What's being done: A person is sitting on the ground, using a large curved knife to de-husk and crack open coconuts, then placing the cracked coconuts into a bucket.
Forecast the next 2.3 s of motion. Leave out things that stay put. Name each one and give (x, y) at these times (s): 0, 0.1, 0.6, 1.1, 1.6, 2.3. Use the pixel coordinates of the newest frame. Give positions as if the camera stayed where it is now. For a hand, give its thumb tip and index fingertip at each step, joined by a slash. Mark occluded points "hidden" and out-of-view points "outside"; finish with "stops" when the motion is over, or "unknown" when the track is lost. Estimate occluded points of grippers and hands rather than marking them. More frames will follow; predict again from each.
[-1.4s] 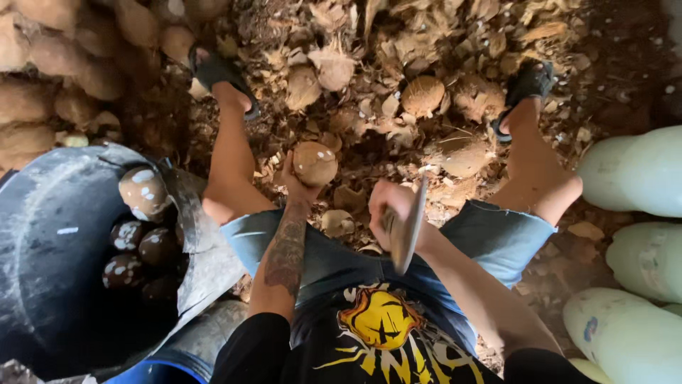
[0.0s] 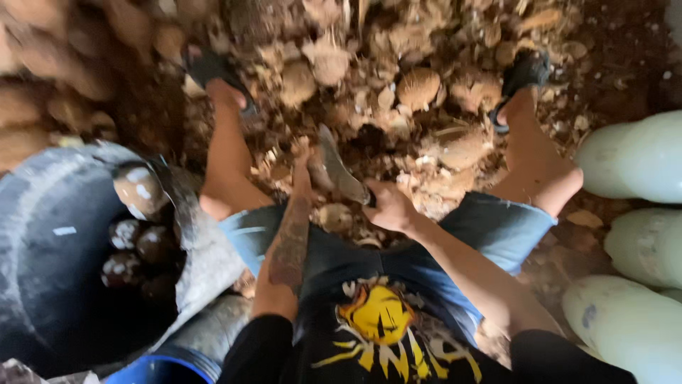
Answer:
brown shelled coconut with white spots: (318, 167) (320, 172) (325, 172) (326, 170) (331, 179) (329, 171)
large curved knife: (342, 174) (344, 201) (340, 210) (339, 206) (346, 188) (387, 160)
left hand: (306, 152)/(317, 160) (303, 153)/(318, 160) (311, 145)/(315, 153) (313, 152)/(315, 160) (325, 152)/(322, 153) (309, 156)/(329, 156)
right hand: (366, 216)/(367, 211) (360, 219)/(362, 216) (364, 221)/(358, 209) (371, 228)/(364, 214) (376, 225)/(376, 215) (381, 202)/(383, 200)

